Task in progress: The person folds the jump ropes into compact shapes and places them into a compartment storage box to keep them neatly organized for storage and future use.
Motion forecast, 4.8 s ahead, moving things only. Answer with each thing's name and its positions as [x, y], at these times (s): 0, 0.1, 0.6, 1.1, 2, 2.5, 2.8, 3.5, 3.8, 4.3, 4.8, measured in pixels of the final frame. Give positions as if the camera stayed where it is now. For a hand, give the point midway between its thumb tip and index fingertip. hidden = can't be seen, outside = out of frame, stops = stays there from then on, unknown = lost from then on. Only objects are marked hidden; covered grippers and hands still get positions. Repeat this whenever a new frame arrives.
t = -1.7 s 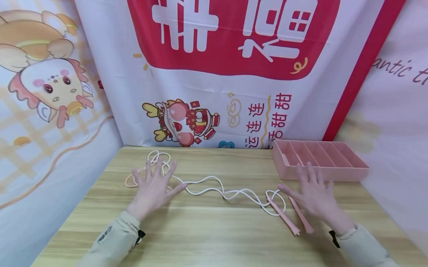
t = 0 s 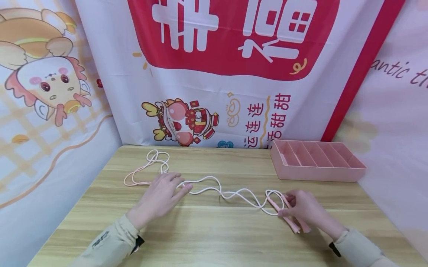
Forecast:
white jump rope with pink handles: [221, 194] [221, 194] [219, 194] [219, 194] [220, 199] [231, 203] [240, 195] [234, 182] [231, 171] [231, 168] [234, 168]
left hand: [186, 182] [187, 183] [196, 188] [201, 191] [217, 186] [230, 174] [240, 178] [233, 183] [229, 178] [227, 177] [232, 178]
right hand: [277, 207] [276, 204] [274, 207] [274, 206] [262, 182] [255, 181] [252, 189] [256, 183] [267, 168] [279, 156] [257, 166]

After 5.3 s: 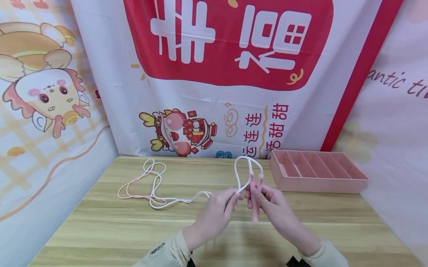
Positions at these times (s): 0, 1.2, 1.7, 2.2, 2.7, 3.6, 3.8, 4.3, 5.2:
white jump rope with pink handles: [240, 188] [247, 185] [255, 197] [255, 194] [255, 194] [245, 203] [245, 205] [250, 207] [258, 191]
left hand: [239, 197] [244, 204] [240, 208] [234, 206] [228, 201] [234, 186] [238, 186] [254, 196] [255, 197]
right hand: [245, 191] [243, 194] [254, 185] [266, 177] [265, 181] [249, 212] [252, 212] [256, 205] [251, 202]

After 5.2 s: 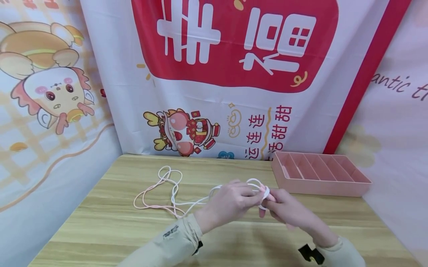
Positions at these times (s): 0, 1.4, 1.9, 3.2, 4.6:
white jump rope with pink handles: [261, 192] [261, 192] [261, 190] [262, 188] [245, 214]
left hand: [259, 198] [255, 205] [247, 199] [239, 193] [240, 198]
right hand: [254, 202] [255, 203] [255, 195] [256, 187] [241, 221]

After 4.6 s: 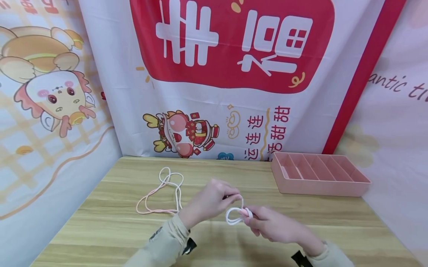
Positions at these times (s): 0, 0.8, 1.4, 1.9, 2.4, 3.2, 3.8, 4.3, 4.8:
white jump rope with pink handles: [243, 214] [255, 192] [257, 194] [255, 193] [257, 193] [261, 194] [260, 193] [260, 193] [253, 205]
left hand: [238, 198] [250, 199] [249, 202] [249, 205] [249, 206] [247, 209] [244, 206] [238, 199] [236, 196]
right hand: [240, 221] [246, 195] [248, 198] [248, 198] [251, 200] [254, 197] [253, 193] [254, 195] [246, 207]

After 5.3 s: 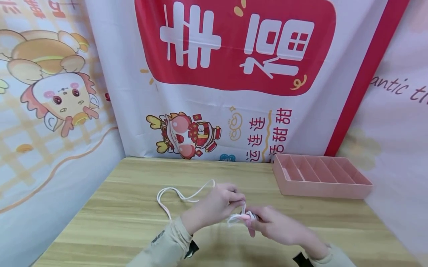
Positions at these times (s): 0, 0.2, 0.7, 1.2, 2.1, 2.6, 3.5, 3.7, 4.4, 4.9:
white jump rope with pink handles: [246, 216] [248, 213] [255, 198] [256, 192] [259, 195] [260, 195] [260, 195] [258, 196] [254, 212] [249, 214]
left hand: [243, 203] [244, 205] [246, 195] [248, 194] [250, 201] [250, 203] [242, 195] [242, 195] [237, 203] [243, 198]
right hand: [241, 223] [239, 215] [243, 198] [249, 194] [251, 197] [253, 196] [252, 196] [251, 199] [245, 219] [244, 220]

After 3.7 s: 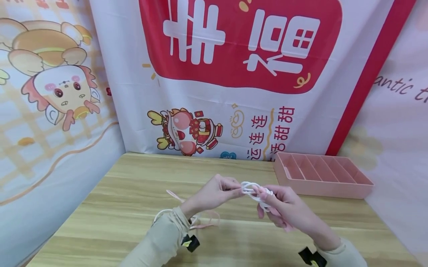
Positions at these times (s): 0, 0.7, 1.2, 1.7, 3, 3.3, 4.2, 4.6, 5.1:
white jump rope with pink handles: [260, 193] [255, 209] [251, 211] [250, 209] [262, 198] [260, 194] [264, 190] [264, 193] [263, 194]
left hand: [244, 192] [239, 200] [244, 195] [245, 196] [256, 199] [254, 194] [252, 192] [255, 194] [258, 197]
right hand: [253, 196] [246, 216] [245, 217] [244, 214] [252, 199] [250, 195] [258, 194] [258, 195] [255, 190]

